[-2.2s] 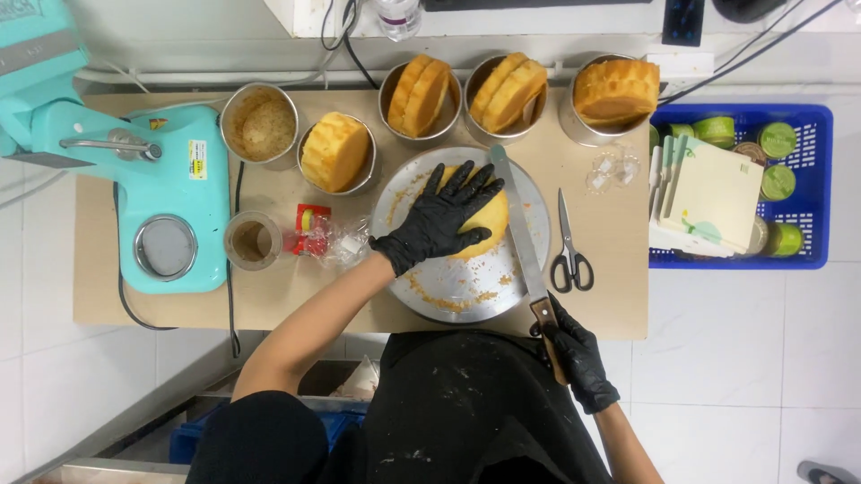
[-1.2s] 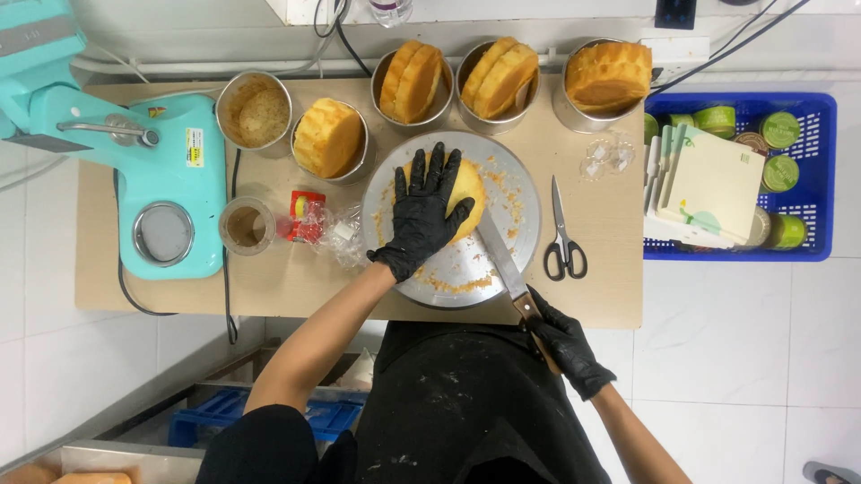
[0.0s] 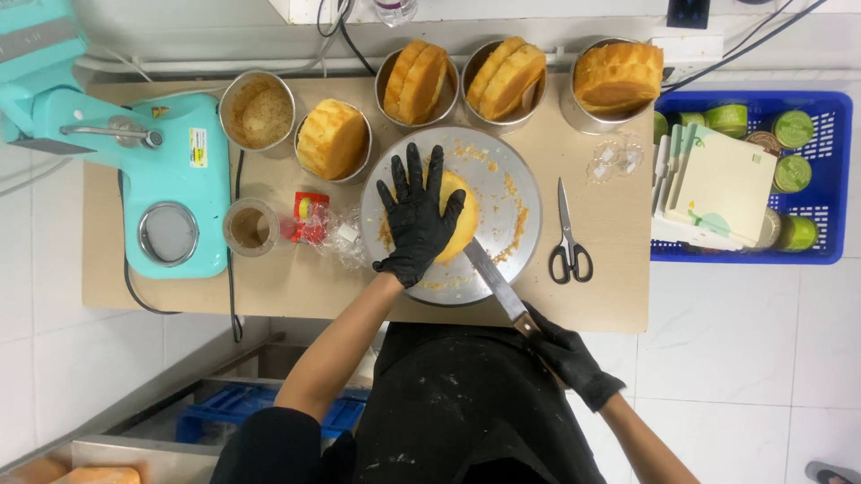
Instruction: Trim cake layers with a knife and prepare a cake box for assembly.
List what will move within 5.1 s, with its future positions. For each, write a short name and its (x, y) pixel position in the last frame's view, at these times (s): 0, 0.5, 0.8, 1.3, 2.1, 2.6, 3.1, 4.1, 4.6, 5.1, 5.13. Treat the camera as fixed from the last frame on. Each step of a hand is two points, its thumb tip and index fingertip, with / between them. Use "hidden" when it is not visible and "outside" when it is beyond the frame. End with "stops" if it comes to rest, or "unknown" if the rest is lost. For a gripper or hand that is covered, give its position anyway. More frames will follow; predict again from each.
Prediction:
long serrated knife with wooden handle: (503, 293) (495, 268) (484, 284) (477, 270) (501, 278) (468, 263) (461, 263) (593, 258) (547, 337) stops
round sponge cake: (437, 216) (444, 226) (448, 229) (455, 218) (450, 212) (445, 211) (451, 207) (423, 186) (417, 187) stops
round metal cake turntable: (451, 216) (438, 220) (434, 220) (357, 264) stops
left hand: (461, 193)/(439, 152) (471, 219)/(477, 178) (473, 212)/(456, 168) (470, 204)/(425, 171) (428, 208)/(397, 192) (424, 218)/(392, 206) (419, 231)/(386, 216) (434, 253)/(421, 230) (444, 268)/(424, 245) stops
right hand: (528, 340)/(522, 307) (537, 309)/(531, 286) (511, 330)/(509, 304) (498, 309)/(500, 281) (532, 325)/(525, 305) (491, 305)/(479, 285) (477, 284)/(474, 260) (586, 349)/(570, 280) (574, 410)/(567, 376) (564, 369)/(563, 407) (565, 369)/(566, 407)

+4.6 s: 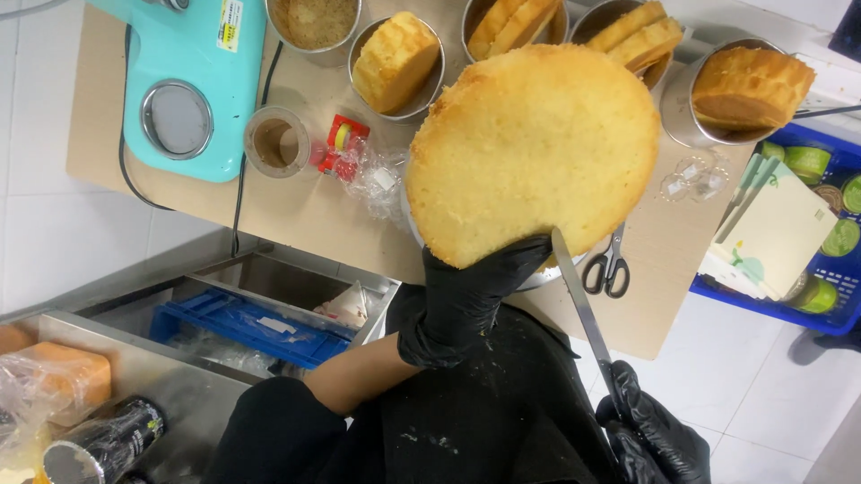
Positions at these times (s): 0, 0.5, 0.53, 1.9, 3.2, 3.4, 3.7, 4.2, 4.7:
long serrated knife with wooden handle: (597, 347) (594, 347) (594, 346) (591, 347) (610, 318) (600, 304) (587, 277) (589, 284) (598, 252)
round sponge cake: (533, 155) (528, 162) (528, 161) (530, 167) (546, 174) (537, 194) (515, 191) (527, 189) (427, 114)
left hand: (536, 259)/(517, 224) (538, 259)/(518, 227) (537, 260)/(517, 228) (537, 265)/(523, 237) (528, 240)/(523, 205) (508, 231)/(512, 198) (493, 203)/(489, 170) (508, 192)/(478, 159) (402, 119)/(383, 73)
right hand: (608, 428)/(611, 394) (611, 387)/(596, 421) (610, 386)/(597, 421) (612, 405)/(603, 405) (612, 361)/(608, 311) (605, 328)/(596, 293) (593, 307)/(581, 288) (588, 335)/(579, 296) (605, 313)/(601, 275)

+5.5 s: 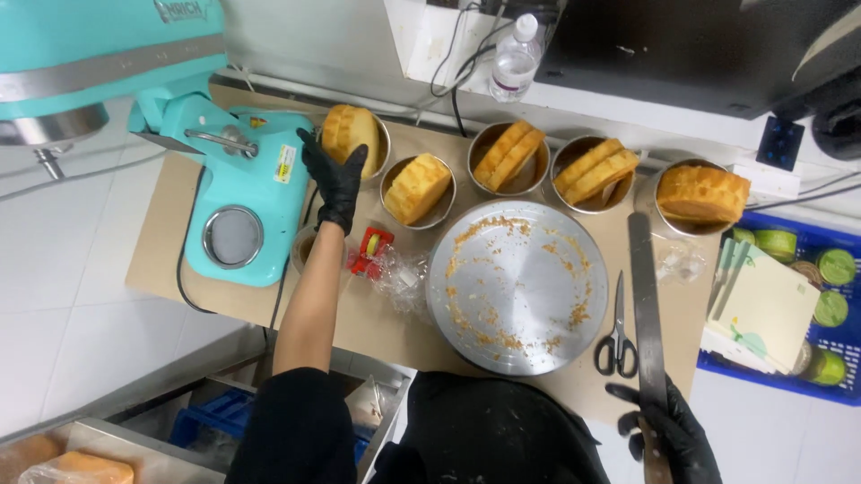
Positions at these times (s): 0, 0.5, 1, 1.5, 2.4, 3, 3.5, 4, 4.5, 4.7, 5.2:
long serrated knife with wooden handle: (650, 347) (602, 310) (560, 340) (560, 342) (552, 340) (549, 336) (548, 342) (514, 354) (451, 396) outside outside
round metal cake turntable: (517, 286) (508, 277) (506, 269) (505, 270) (515, 267) (515, 267) (518, 271) stops
left hand: (365, 151)/(303, 134) (403, 275)/(424, 276) (396, 312)/(435, 302) (398, 306)/(428, 296) (420, 304)/(449, 295) (419, 305)/(447, 292) (433, 308)/(455, 296) (455, 312)/(445, 290) (369, 392)/(358, 359) outside outside
right hand: (645, 412)/(634, 376) (610, 347)/(605, 337) (577, 383)/(568, 371) (574, 375)/(563, 378) (564, 374)/(556, 375) (562, 374)/(548, 379) (559, 375)/(545, 381) (533, 389)/(525, 395) (491, 428)/(488, 434) outside outside

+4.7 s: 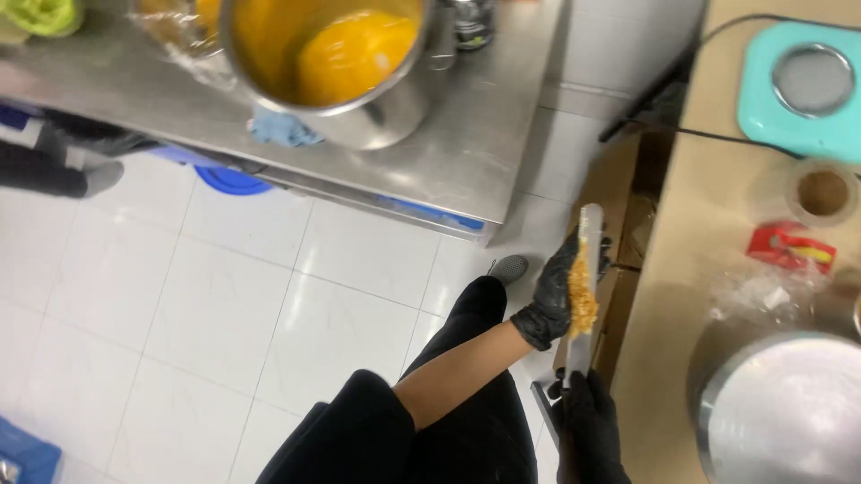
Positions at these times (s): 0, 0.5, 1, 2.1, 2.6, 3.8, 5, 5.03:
long serrated knife with wooden handle: (581, 336) (308, 268) (218, 265) (311, 329) (444, 468) outside outside outside
left hand: (576, 255)/(585, 225) (221, 210)/(232, 192) (193, 214)/(203, 203) (297, 292)/(298, 279) (426, 442)/(455, 441) (851, 457)/(835, 419) (855, 358)/outside (860, 354)/outside
right hand: (577, 376)/(560, 373) (321, 281)/(339, 273) (224, 275)/(240, 286) (331, 368)/(332, 358) outside outside outside/(792, 483) outside/(800, 476)

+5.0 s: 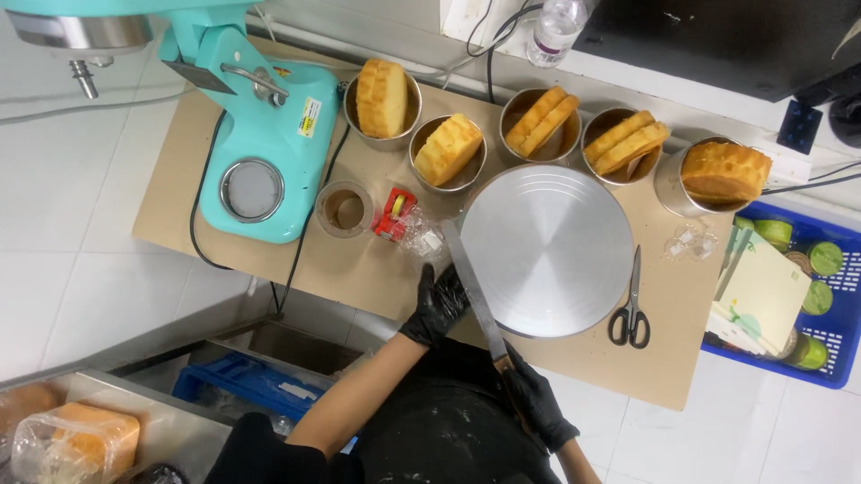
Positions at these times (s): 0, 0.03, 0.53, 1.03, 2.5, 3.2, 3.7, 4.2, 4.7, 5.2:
long serrated knife with wooden handle: (487, 323) (481, 322) (462, 300) (441, 259) (410, 240) stops
square cream cake board: (763, 293) (763, 293) (763, 293) (763, 293) (728, 305) (735, 309) (684, 251) (520, 281) (529, 283) (520, 269)
red tape dispenser: (394, 214) (394, 214) (398, 220) (404, 207) (373, 179) stops
crumpled clear plastic bag: (425, 238) (425, 238) (439, 244) (438, 206) stops
small clear plastic cake holder: hidden hidden hidden hidden hidden hidden hidden (687, 249) (671, 254) (655, 326)
left hand: (435, 267)/(465, 263) (432, 263)/(462, 260) (448, 278)/(434, 234) (424, 243)/(429, 226) (397, 320)/(401, 323) unknown
right hand: (508, 375)/(505, 348) (503, 371)/(500, 345) (458, 345)/(469, 310) (443, 302)/(452, 287) (701, 313)/(670, 318) (704, 312)/(663, 322) (676, 359)/(676, 347) (627, 324)/(615, 319) (674, 268)/(686, 253) (661, 331)/(658, 324)

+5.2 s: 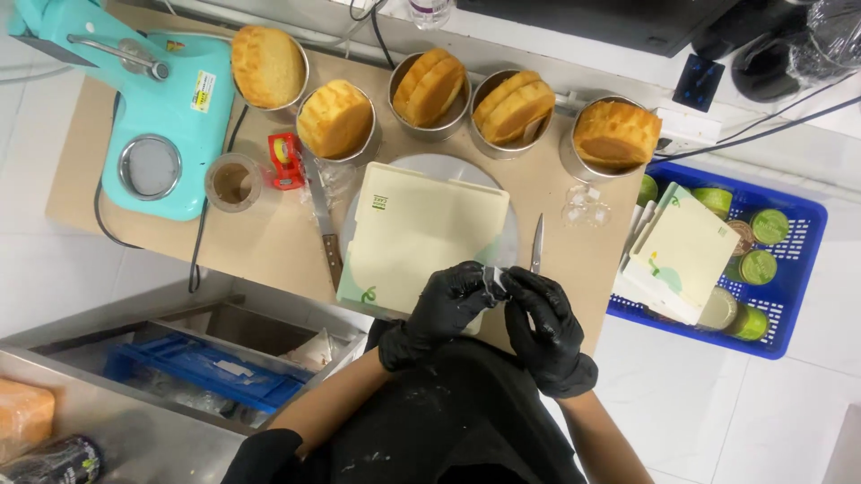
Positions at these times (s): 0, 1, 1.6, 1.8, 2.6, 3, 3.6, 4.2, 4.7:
small clear plastic cake holder: (494, 282) (412, 327) (411, 330) (425, 330) (419, 237) (420, 240) (422, 241) (428, 234) (407, 225)
left hand: (497, 295)/(499, 286) (416, 344)/(429, 321) (417, 332)/(414, 343) (428, 332)/(427, 339) (421, 233)/(411, 239) (420, 244)/(412, 251) (426, 243)/(414, 249) (431, 240)/(427, 238) (417, 234)/(413, 229)
right hand: (510, 287)/(504, 281) (420, 331)/(428, 298) (442, 341)/(442, 316) (449, 326)/(452, 299) (515, 264)/(523, 271) (512, 264)/(518, 253) (445, 282)/(458, 242) stops

